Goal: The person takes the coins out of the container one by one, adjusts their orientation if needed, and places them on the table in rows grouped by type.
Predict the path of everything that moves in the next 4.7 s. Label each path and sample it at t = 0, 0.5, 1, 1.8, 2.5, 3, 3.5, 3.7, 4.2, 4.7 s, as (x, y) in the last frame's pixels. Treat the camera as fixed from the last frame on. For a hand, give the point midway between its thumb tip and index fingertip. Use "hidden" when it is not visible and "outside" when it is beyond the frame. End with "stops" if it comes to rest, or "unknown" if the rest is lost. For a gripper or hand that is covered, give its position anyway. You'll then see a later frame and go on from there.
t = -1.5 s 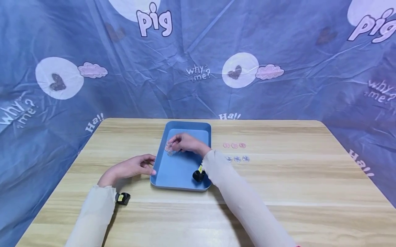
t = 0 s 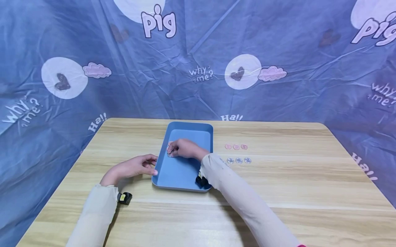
coin with dark blue pattern: (171, 155) (171, 156) (172, 157) (172, 158) (172, 158) (173, 156) (172, 155) (171, 152) (172, 140) (201, 138)
right hand: (172, 156) (171, 157) (172, 159) (174, 160) (174, 159) (174, 158) (173, 155) (172, 152) (174, 138) (203, 137)

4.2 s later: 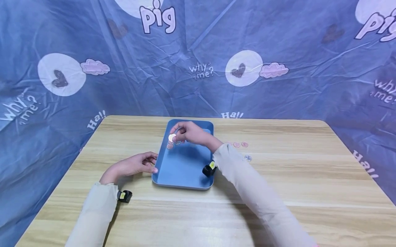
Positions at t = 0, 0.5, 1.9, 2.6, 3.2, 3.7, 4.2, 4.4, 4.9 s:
coin with dark blue pattern: (172, 138) (201, 136) (257, 157) stops
right hand: (174, 136) (204, 135) (262, 159) (261, 160) (263, 160) (262, 137) (222, 116) (210, 114) (185, 125)

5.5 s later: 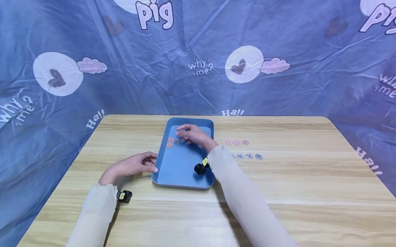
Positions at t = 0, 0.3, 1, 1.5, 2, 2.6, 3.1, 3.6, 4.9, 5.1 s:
coin with dark blue pattern: (177, 141) (177, 141) (177, 141) (178, 143) (180, 145) (180, 146) (179, 146) (178, 144) (189, 129) (198, 131)
right hand: (179, 132) (177, 136) (179, 141) (179, 143) (180, 146) (179, 148) (180, 148) (180, 145) (192, 128) (201, 131)

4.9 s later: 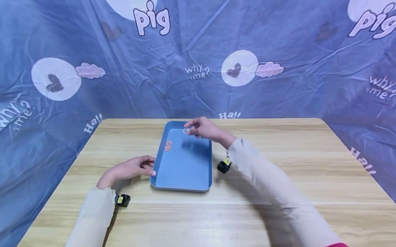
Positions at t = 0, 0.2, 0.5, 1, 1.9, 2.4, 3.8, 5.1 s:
coin with dark blue pattern: (187, 131) (195, 134) (214, 140) (248, 146) (267, 158) stops
right hand: (189, 131) (198, 133) (218, 140) (254, 146) (273, 159) (271, 158) (272, 144) (181, 134)

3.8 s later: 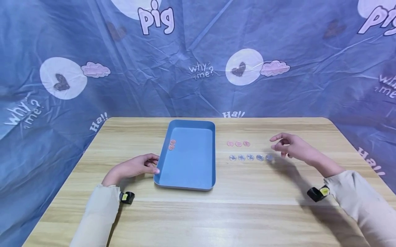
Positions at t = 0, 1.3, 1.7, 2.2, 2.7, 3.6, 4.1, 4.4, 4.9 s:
right hand: (277, 144) (185, 133) (178, 133) (175, 138) (174, 143) (172, 147) (172, 149) stops

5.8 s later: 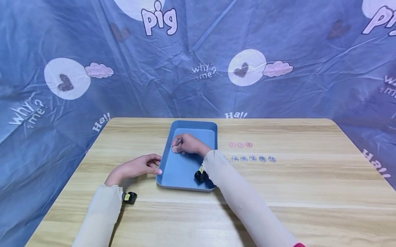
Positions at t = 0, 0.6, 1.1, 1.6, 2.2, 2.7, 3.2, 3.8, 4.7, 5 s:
coin with red pattern: (176, 149) (178, 136) (198, 132) (227, 135) (249, 139) (257, 142) (258, 143) stops
right hand: (176, 149) (179, 135) (201, 132) (231, 135) (253, 141) (262, 144) (262, 145) (262, 145) (264, 146) (264, 139)

